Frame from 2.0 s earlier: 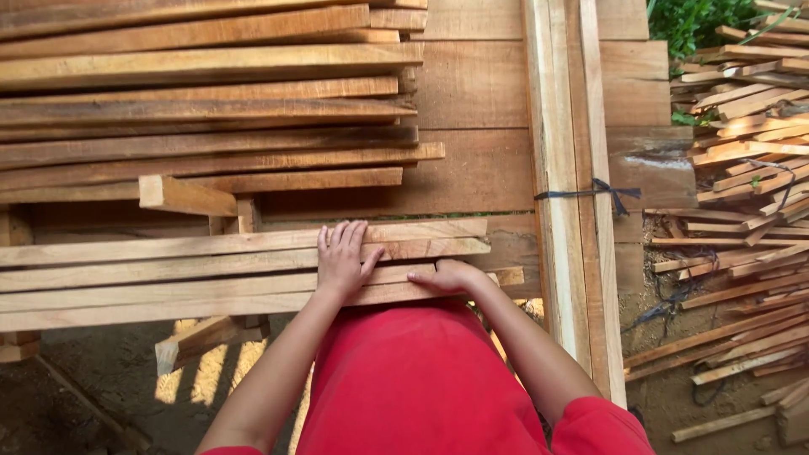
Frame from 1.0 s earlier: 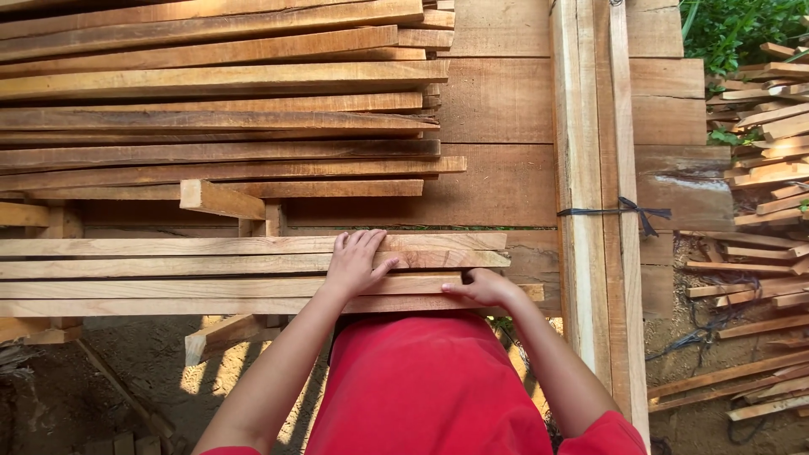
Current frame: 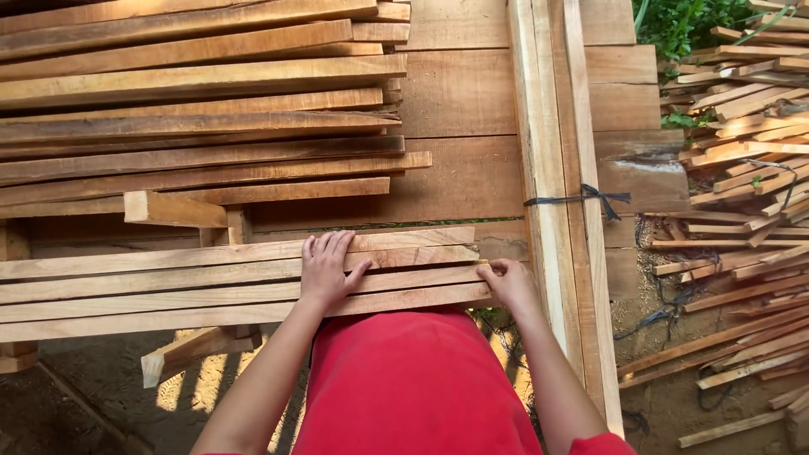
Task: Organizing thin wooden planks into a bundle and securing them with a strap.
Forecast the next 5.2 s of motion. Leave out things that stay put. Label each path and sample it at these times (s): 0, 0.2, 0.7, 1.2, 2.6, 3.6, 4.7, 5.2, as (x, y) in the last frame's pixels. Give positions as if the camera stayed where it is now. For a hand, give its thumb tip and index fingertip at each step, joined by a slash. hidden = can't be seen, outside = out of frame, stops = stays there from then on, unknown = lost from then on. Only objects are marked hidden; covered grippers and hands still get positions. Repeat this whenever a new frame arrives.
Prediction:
left hand: (368, 262)/(354, 233) (365, 263)/(351, 234) (363, 263)/(349, 235) (368, 259)/(353, 231) (368, 261)/(352, 232) (371, 311)/(370, 252) (377, 309)/(370, 251) (378, 298)/(356, 238)
right hand: (477, 276)/(488, 270) (467, 277)/(475, 274) (462, 283)/(458, 272) (492, 270)/(482, 262) (477, 265)/(480, 253) (434, 285)/(438, 267) (497, 245)/(502, 241) (459, 220)/(451, 224)

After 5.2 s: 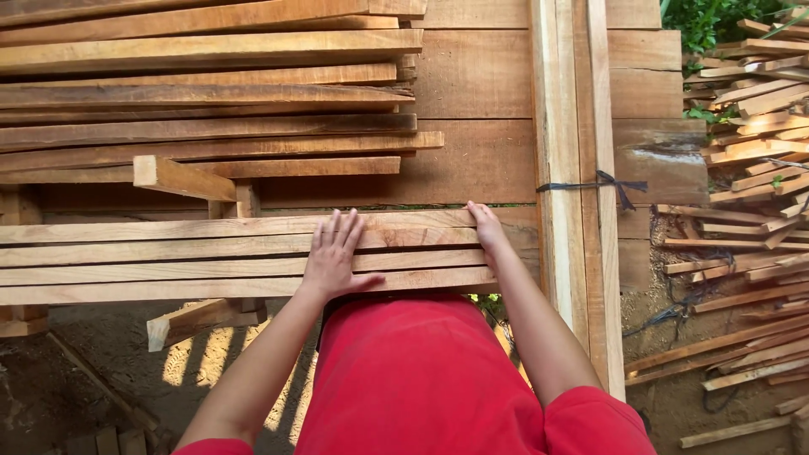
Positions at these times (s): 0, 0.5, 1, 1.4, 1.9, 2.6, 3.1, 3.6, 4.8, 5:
bundle of thin pale wooden planks: (238, 255) (240, 259) (245, 258) (241, 258) (231, 256) (237, 258) (239, 259) (251, 262) (258, 263) (260, 259)
right hand: (467, 204)/(459, 209) (512, 223)/(509, 224) (537, 255)/(518, 257) (487, 283)/(479, 273) (421, 294)/(422, 291) (452, 296)/(451, 284) (491, 289)/(492, 277) (483, 285)/(483, 276) (532, 260)/(529, 249) (528, 260)/(524, 252)

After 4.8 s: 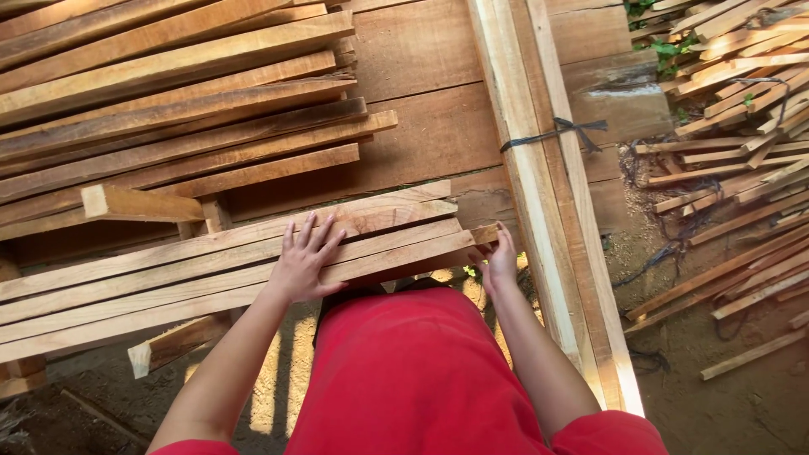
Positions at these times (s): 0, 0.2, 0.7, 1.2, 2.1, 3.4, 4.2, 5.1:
bundle of thin pale wooden planks: (221, 273) (225, 270) (223, 269) (217, 270) (214, 265) (213, 266) (211, 267) (202, 274)
left hand: (344, 286)/(345, 231) (345, 281)/(349, 254) (347, 279)/(339, 261) (353, 277)/(343, 260) (360, 281)/(340, 219) (356, 283)/(341, 220) (351, 285)/(340, 221) (348, 288)/(335, 226)
right hand: (502, 231)/(499, 221) (500, 232)/(497, 225) (476, 199)/(462, 206) (461, 203)/(455, 206) (466, 166)/(458, 163) (443, 168)/(428, 174) (484, 188)/(456, 197) (391, 187)/(393, 174)

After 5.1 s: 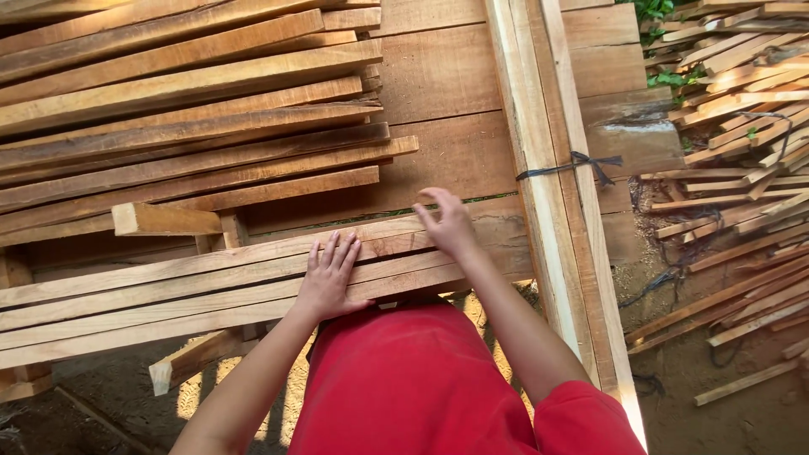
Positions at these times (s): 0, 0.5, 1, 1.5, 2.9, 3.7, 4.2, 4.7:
bundle of thin pale wooden planks: (227, 286) (186, 285) (139, 290) (137, 289) (99, 284) (98, 272) (63, 284) (56, 283)
left hand: (369, 304)/(360, 242) (295, 251)/(290, 233) (241, 267)/(230, 238) (236, 266)/(226, 236) (47, 325)/(79, 326) (28, 293)/(71, 308) outside/(48, 307) (23, 280)/(66, 303)
right hand: (417, 206)/(418, 193) (285, 238)/(292, 216) (257, 260)/(273, 226) (257, 259)/(274, 225) (176, 297)/(178, 310) (158, 258)/(201, 278) (55, 264)/(87, 237) (28, 269)/(97, 254)

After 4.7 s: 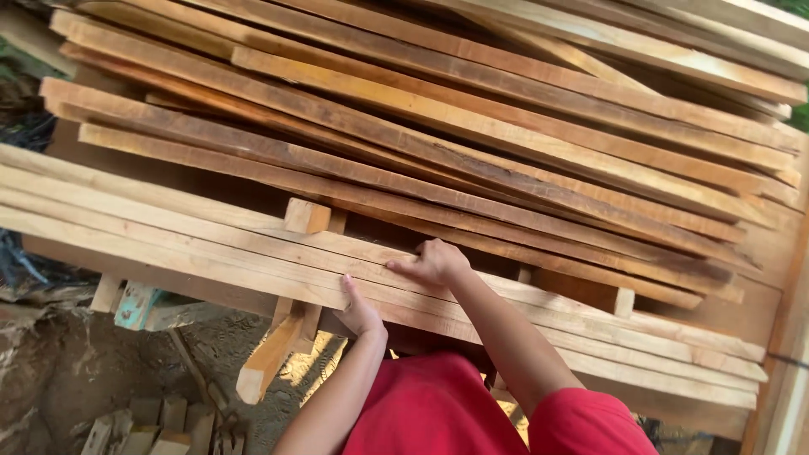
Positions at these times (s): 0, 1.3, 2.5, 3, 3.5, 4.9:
bundle of thin pale wooden planks: (373, 281) (403, 292) (396, 298) (339, 277) (307, 266) (296, 251)
left hand: (351, 265)/(342, 292) (405, 285)/(395, 302) (255, 351)/(265, 343) (212, 254)/(232, 273) (223, 250)/(238, 271) (238, 246)/(252, 262)
right hand: (387, 269)/(419, 268) (447, 285)/(467, 282) (365, 274)/(372, 251) (232, 246)/(268, 214) (203, 222)/(258, 223) (216, 232)/(271, 220)

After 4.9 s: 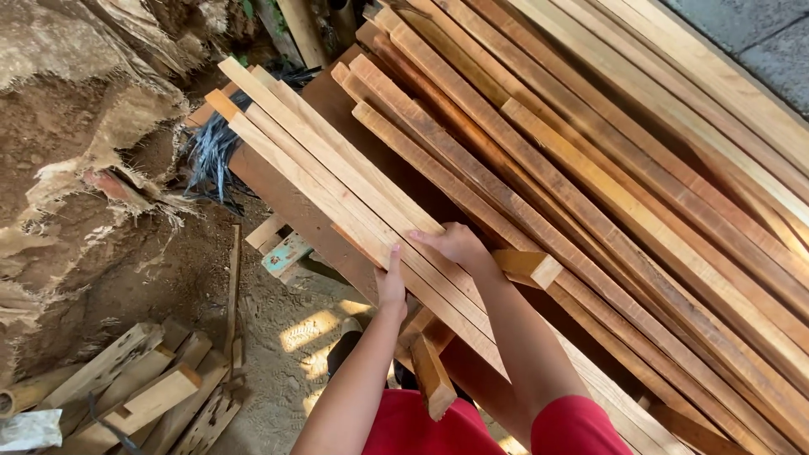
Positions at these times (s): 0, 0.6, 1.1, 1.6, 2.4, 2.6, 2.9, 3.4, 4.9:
bundle of thin pale wooden planks: (455, 281) (467, 307) (413, 281) (397, 267) (402, 256) stops
black strap: hidden hidden hidden hidden hidden hidden hidden (231, 153) (312, 151)
left hand: (398, 248)/(387, 260) (395, 257)/(382, 269) (286, 187)/(286, 159) (260, 154)/(281, 126) (224, 106)/(237, 104) (206, 115)/(208, 110) (226, 151)/(228, 147) (220, 162)/(232, 164) (235, 174)/(233, 158)
right hand: (409, 237)/(436, 240) (407, 241)/(439, 242) (314, 198)/(335, 176) (267, 165)/(297, 136) (268, 161)/(303, 131) (268, 159)/(304, 130) (187, 158)/(205, 151) (223, 146)/(220, 157) (301, 150)/(304, 147)

